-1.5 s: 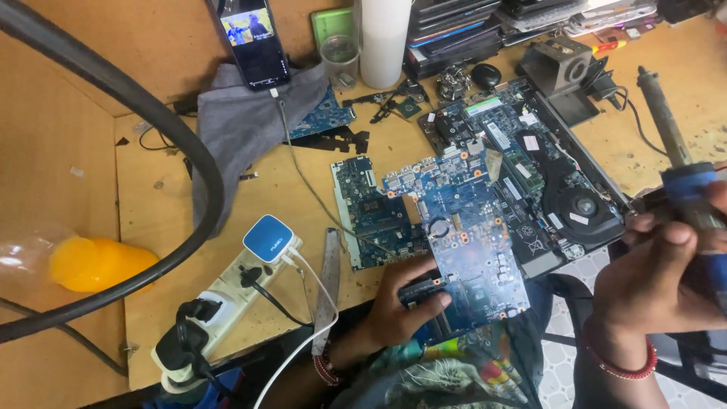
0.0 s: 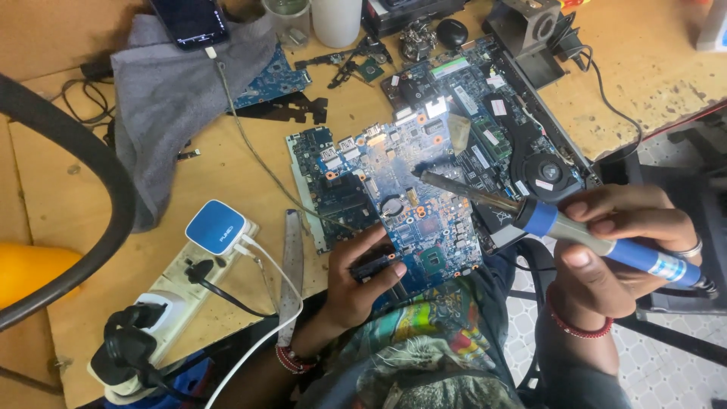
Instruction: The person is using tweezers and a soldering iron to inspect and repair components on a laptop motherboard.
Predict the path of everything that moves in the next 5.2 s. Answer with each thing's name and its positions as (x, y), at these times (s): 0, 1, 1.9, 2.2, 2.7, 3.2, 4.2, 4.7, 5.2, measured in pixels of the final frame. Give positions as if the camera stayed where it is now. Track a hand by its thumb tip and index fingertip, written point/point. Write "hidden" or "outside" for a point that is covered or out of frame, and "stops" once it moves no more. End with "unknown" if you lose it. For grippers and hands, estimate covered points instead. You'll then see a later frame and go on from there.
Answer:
blue-handled soldering iron: (562, 226) (558, 220) (559, 210) (557, 210) (563, 206) (572, 196) (571, 193) (572, 199) (579, 202)
right hand: (568, 244)/(606, 233) (565, 240)/(600, 225) (572, 227)/(593, 212) (572, 229)/(592, 211) (576, 223)/(599, 206) (586, 206)/(611, 193) (584, 204)/(615, 187) (580, 212)/(614, 197) (588, 219)/(621, 204)

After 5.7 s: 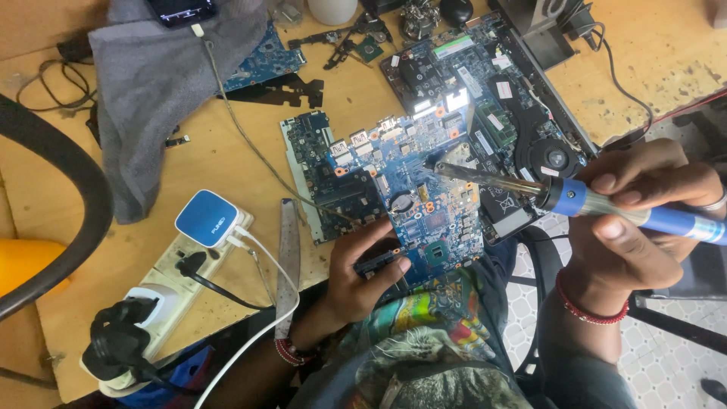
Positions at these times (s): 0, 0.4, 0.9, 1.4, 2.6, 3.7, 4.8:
right hand: (604, 219)/(637, 203) (603, 222)/(632, 204) (602, 222)/(636, 204) (604, 227)/(635, 210) stops

